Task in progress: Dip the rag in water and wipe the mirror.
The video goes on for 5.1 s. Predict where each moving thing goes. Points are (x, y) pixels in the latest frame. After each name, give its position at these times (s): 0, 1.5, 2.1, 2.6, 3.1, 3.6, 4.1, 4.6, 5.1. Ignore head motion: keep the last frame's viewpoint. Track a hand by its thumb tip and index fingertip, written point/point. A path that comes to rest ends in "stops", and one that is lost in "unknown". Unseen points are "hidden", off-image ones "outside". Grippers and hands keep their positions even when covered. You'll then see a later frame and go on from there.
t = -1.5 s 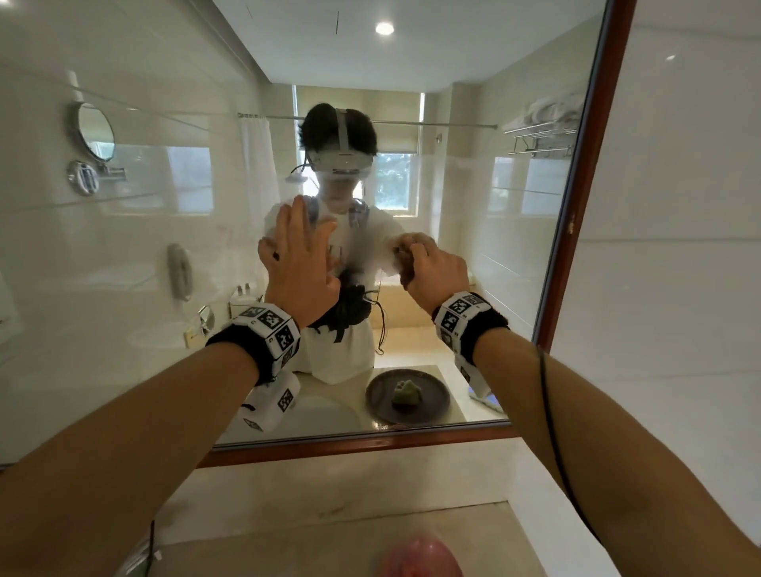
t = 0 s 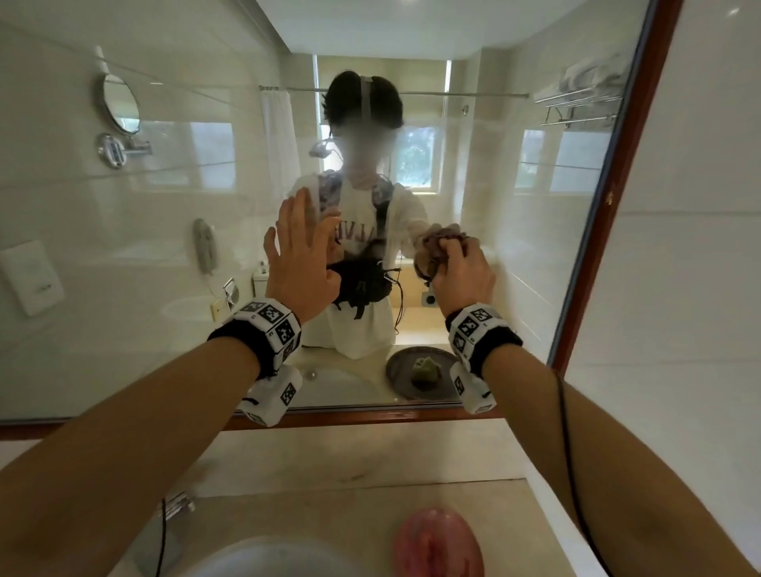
brown rag: (439, 251) (345, 213) (500, 172) (474, 257) (545, 259) (428, 261) (355, 279) (464, 269) (469, 279)
left hand: (325, 274)/(330, 220) (270, 258)/(251, 198) (337, 239)/(325, 185) (409, 258)/(409, 209) (420, 270)/(421, 225) (349, 276)/(347, 227) (282, 292)/(271, 245) (346, 285)/(342, 235) (344, 292)/(337, 246)
right hand: (444, 267)/(445, 249) (341, 245)/(342, 225) (507, 194)/(504, 168) (475, 282)/(469, 263) (549, 275)/(544, 252) (429, 277)/(427, 264) (352, 299)/(353, 285) (464, 297)/(474, 254) (471, 294)/(481, 274)

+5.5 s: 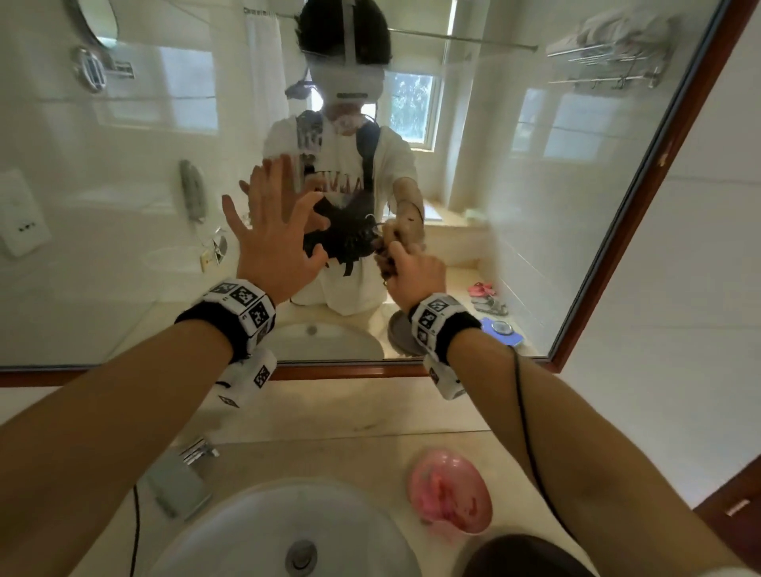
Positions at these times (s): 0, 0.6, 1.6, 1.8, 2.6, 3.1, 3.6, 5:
brown rag: (390, 256) (362, 244) (219, 245) (181, 265) (79, 263) (88, 301) outside (280, 270)
left hand: (321, 246)/(311, 197) (246, 254)/(233, 205) (134, 259)/(102, 196) (110, 262)/(77, 199) outside outside outside (158, 296)/(161, 236)
right hand: (390, 267)/(392, 257) (362, 258)/(362, 239) (219, 263)/(220, 241) (180, 284)/(181, 263) (90, 288)/(88, 267) (102, 327)/(93, 306) (3, 296)/outside (279, 281)/(281, 264)

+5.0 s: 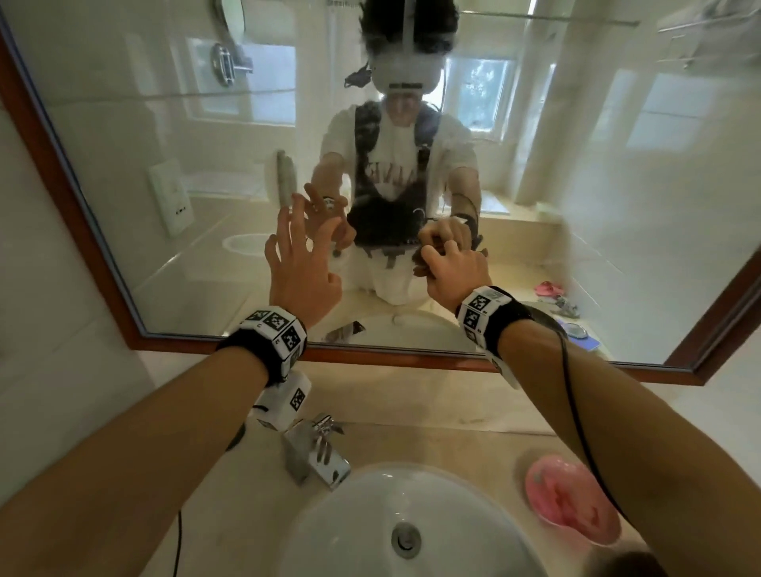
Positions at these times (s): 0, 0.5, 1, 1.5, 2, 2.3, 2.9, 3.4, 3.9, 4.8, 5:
brown rag: (429, 259) (487, 276) (578, 277) (557, 292) (702, 292) (623, 298) (447, 302) (503, 301) (678, 321) (578, 326) (536, 318)
left hand: (324, 278)/(333, 222) (412, 293)/(422, 235) (462, 292)/(478, 236) (489, 290)/(502, 239) (525, 292)/(545, 240) (502, 298)/(516, 244) (375, 298)/(384, 245) (410, 291)/(420, 240) (510, 304)/(528, 255) (444, 312)/(455, 267) (413, 310)/(425, 265)
right hand: (430, 270)/(429, 253) (486, 286)/(486, 275) (580, 286)/(579, 275) (554, 297)/(551, 286) (707, 305)/(698, 293) (626, 315)/(623, 292) (451, 327)/(453, 314) (505, 323)/(505, 314) (700, 328)/(702, 312) (583, 335)/(593, 336) (538, 323)/(546, 334)

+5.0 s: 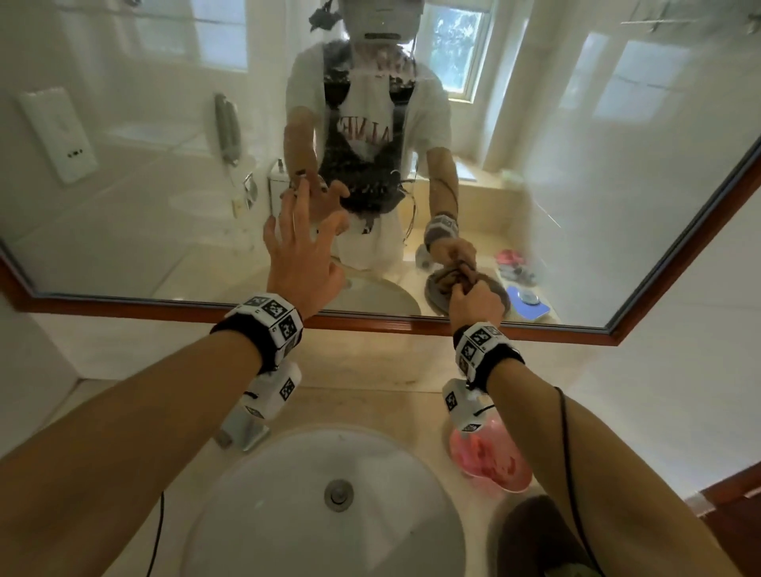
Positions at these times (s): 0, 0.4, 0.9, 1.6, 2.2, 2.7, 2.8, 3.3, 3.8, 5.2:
brown rag: (460, 280) (354, 272) (371, 284) (388, 293) (220, 247) (306, 265) (303, 268) (169, 246) (194, 268) (417, 292)
left hand: (327, 269)/(338, 220) (268, 258)/(272, 206) (247, 258)/(252, 209) (229, 265)/(215, 205) (140, 262)/(119, 198) (144, 252)/(123, 189) (138, 254)/(118, 191) (92, 269)/(63, 210) (74, 265)/(44, 205) (270, 287)/(263, 230)
right hand: (461, 284)/(469, 296) (361, 275)/(364, 287) (375, 290)/(388, 288) (391, 298)/(400, 298) (217, 256)/(238, 242) (307, 272)/(317, 269) (304, 276)/(317, 271) (167, 246)/(185, 235) (188, 276)/(192, 262) (424, 298)/(428, 291)

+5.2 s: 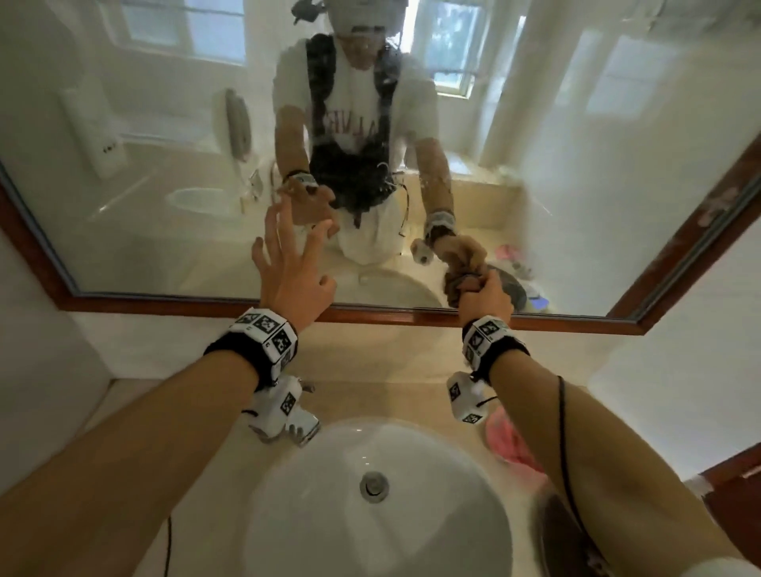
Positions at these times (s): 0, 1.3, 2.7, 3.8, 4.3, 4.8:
brown rag: (465, 285) (544, 282) (585, 304) (517, 306) (460, 385) (454, 403)
left hand: (328, 282)/(325, 225) (523, 277)/(532, 228) (540, 284)/(561, 242) (480, 310)/(487, 263) (406, 383)/(388, 346) (393, 392)/(382, 361)
right hand: (473, 291)/(475, 284) (574, 286)/(580, 276) (623, 311)/(618, 309) (532, 303)/(540, 300) (472, 391)/(472, 377) (461, 409)/(450, 390)

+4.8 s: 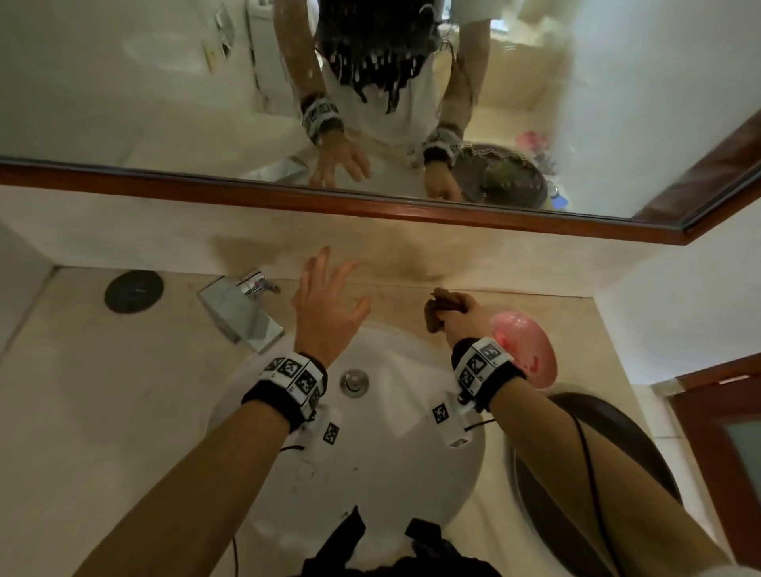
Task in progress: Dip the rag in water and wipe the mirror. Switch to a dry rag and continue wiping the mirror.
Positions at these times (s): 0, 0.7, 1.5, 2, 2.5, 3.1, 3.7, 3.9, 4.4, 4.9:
brown rag: (442, 309) (431, 309) (430, 311) (450, 323) stops
green rag: hidden hidden hidden hidden (607, 496) (608, 494) (651, 463) (644, 438) (614, 394) (566, 315)
left hand: (368, 298)/(357, 262) (368, 303)/(359, 269) (392, 329)/(376, 283) (529, 405)/(509, 350) (600, 475)/(594, 419) (580, 483)/(581, 444) (631, 415)/(622, 409) (645, 372)/(624, 382) (678, 263)/(646, 292) (627, 126)/(588, 187)
right hand: (447, 320)/(438, 298) (436, 316)/(432, 299) (423, 339)/(444, 299) (544, 414)/(577, 374) (612, 493)/(618, 458) (614, 468)/(613, 471) (689, 413)/(654, 415) (672, 386)/(668, 392) (653, 369)/(629, 315) (584, 292)/(565, 256)

